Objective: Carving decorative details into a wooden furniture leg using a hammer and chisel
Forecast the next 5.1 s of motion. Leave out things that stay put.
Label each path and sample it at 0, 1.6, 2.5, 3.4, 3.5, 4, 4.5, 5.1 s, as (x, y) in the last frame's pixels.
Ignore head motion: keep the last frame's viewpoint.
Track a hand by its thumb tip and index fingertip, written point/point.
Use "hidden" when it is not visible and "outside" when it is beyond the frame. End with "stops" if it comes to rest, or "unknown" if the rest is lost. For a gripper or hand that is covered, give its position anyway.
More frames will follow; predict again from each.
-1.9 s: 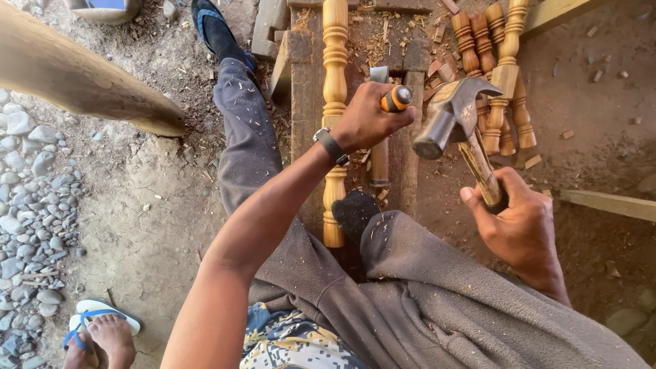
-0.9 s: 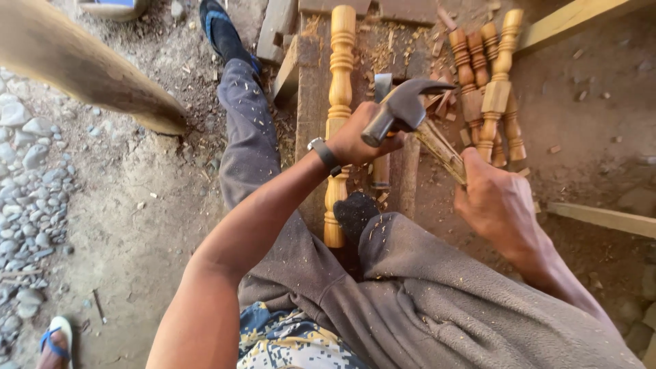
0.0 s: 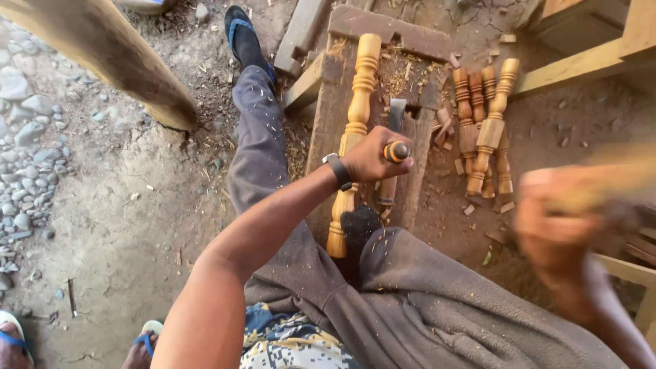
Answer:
claw hammer with wooden handle: (610, 182) (471, 162) (419, 167) (451, 155) (459, 163) (467, 161) (466, 161) (606, 193)
chisel with orange and black handle: (387, 154) (391, 143) hidden (357, 88) (356, 89) (376, 116) (390, 133) (391, 141)
left hand: (408, 161)/(397, 167) (414, 152)/(397, 154) (403, 166)/(397, 161) (378, 75)/(375, 80) (377, 66)/(373, 70) (407, 121)/(390, 131) (419, 140)/(401, 143) (417, 148)/(400, 153)
right hand: (535, 186)/(547, 184) (476, 205)/(485, 210) (485, 191)/(488, 188) (466, 200)/(475, 200) (469, 205)/(479, 209) (471, 204)/(481, 205) (471, 203)/(482, 204) (550, 201)/(560, 217)

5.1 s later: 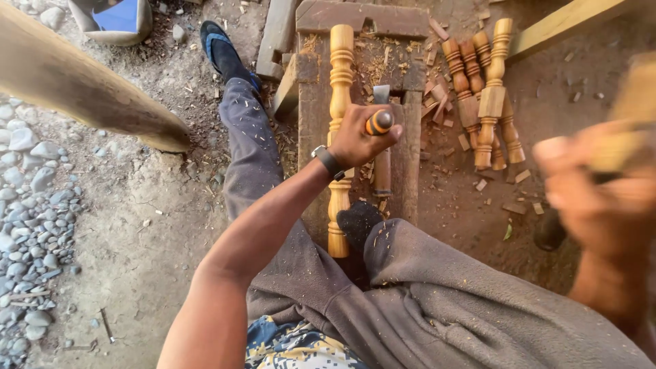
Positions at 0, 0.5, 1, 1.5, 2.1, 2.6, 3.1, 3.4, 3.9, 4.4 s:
claw hammer with wooden handle: (618, 147) (515, 113) (502, 120) (468, 147) (614, 124) (422, 132) (456, 122) (466, 129) (461, 131) (466, 134)
chisel with orange and black handle: (373, 126) (373, 137) (376, 138) (373, 206) (373, 124) (366, 137) (329, 75) (325, 106) (326, 117) (348, 123)
left hand: (402, 129)/(386, 136) (400, 141)/(385, 145) (400, 145)/(388, 147) (398, 197)/(385, 199) (399, 131)/(387, 134) (399, 127)/(388, 133) (338, 42)/(345, 58) (355, 112)/(344, 114) (353, 107)/(333, 114) (381, 128)/(368, 136)
right hand: (557, 163)/(568, 180) (514, 164)/(526, 166) (510, 163)/(521, 169) (477, 186)/(492, 193) (549, 153)/(545, 146) (471, 164)/(481, 149) (458, 182)/(469, 184) (461, 190)/(473, 192) (463, 191)/(476, 193) (463, 193)/(477, 197)

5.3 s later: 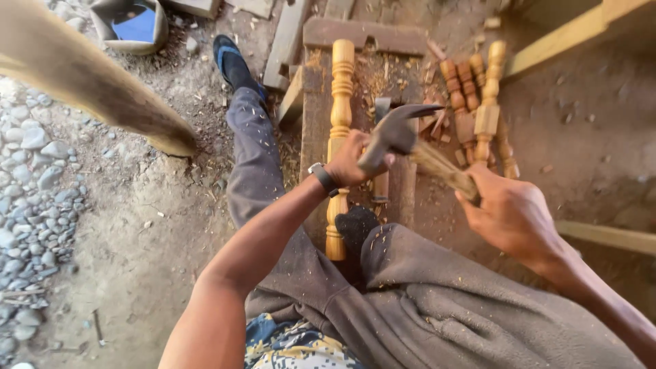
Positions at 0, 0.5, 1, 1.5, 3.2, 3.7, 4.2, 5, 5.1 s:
claw hammer with wooden handle: (422, 154) (441, 160) (439, 166) (473, 150) (428, 145) (433, 157) (432, 155) (440, 156) (438, 157)
chisel with orange and black handle: (364, 160) (373, 160) (373, 152) (376, 148) (366, 151) (373, 148) (372, 152) (354, 234) (352, 235)
left hand: (394, 164)/(386, 164) (395, 160)/(390, 160) (397, 157)/(394, 157) (390, 149)/(383, 150) (397, 155)/(389, 154) (400, 163)/(392, 162) (398, 160)/(387, 160) (366, 247)/(358, 242) (362, 246)/(353, 242)
right hand: (474, 188)/(474, 177) (478, 196)/(482, 181) (477, 199)/(483, 183) (462, 202)/(476, 208) (472, 185)/(479, 177) (473, 189)/(481, 184) (466, 198)/(470, 189) (445, 205)/(457, 206) (446, 205)/(459, 208)

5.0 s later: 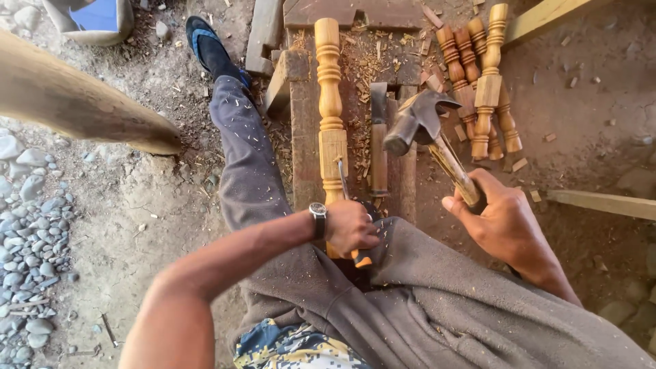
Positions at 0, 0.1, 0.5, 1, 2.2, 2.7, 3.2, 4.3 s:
claw hammer with wooden handle: (441, 152) (439, 154) (455, 142) (453, 143) (453, 152) (497, 94) (412, 142) (469, 129)
chisel with orange and black handle: (355, 232) (353, 233) (333, 186) (339, 147) (349, 128) (361, 135) (352, 146) (319, 82)
left hand: (368, 244)/(360, 240) (364, 243)/(354, 240) (355, 159)/(346, 162) (349, 150)/(327, 102) (377, 131)/(366, 131) (392, 136)/(374, 144) (388, 143)/(376, 147) (337, 62)/(344, 74)
right hand: (448, 204)/(462, 205) (449, 205)/(463, 208) (458, 199)/(471, 198) (462, 197)/(478, 202) (463, 198)/(476, 200) (508, 155)/(505, 146) (481, 169)/(484, 141) (457, 189)/(473, 193)

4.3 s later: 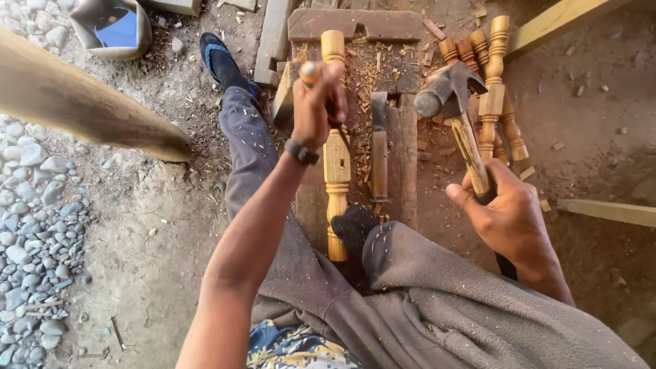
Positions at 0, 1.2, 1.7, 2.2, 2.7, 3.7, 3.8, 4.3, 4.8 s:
claw hammer with wooden handle: (463, 133) (445, 132) (481, 122) (443, 130) (419, 144) (454, 137) (448, 139) (437, 153) (443, 151)
chisel with orange and black handle: (317, 90) (381, 141) (356, 145) (351, 137) (355, 150) (355, 120) (336, 80) (321, 113) (339, 122)
left hand: (333, 71)/(341, 83) (406, 148)/(395, 151) (382, 147)/(364, 155) (376, 146)/(364, 151) (388, 154)/(385, 151) (371, 104)/(366, 119) (344, 55)/(345, 66) (348, 100)/(346, 114) (371, 119)/(357, 131)
right hand: (453, 192)/(469, 197) (443, 192)/(458, 195) (486, 169)/(503, 178) (473, 181)/(484, 177) (468, 164)/(479, 151) (454, 184)/(468, 195) (451, 189)/(462, 196) stops

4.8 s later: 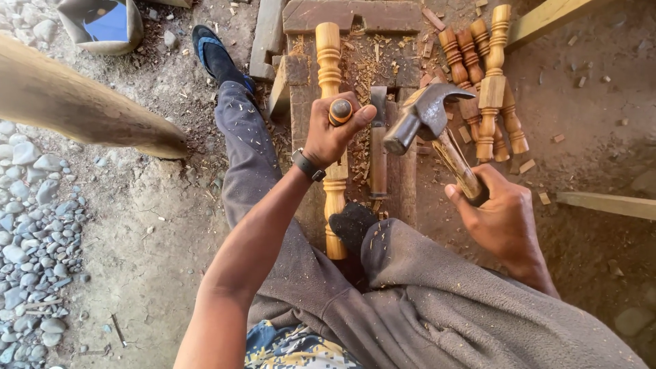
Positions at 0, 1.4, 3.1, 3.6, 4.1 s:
claw hammer with wooden handle: (444, 147) (428, 138) (477, 119) (420, 127) (611, 159)
chisel with orange and black handle: (339, 117) (368, 134) (370, 185) (360, 132) (358, 127)
left hand: (372, 113)/(357, 126) (395, 145)/(389, 140) (388, 173)/(385, 174) (386, 126)/(379, 131) (381, 125)/(375, 128)
right hand: (453, 189)/(463, 190) (461, 185)/(466, 176) (493, 165)/(508, 167) (482, 151)/(488, 148) (551, 130)/(567, 125)

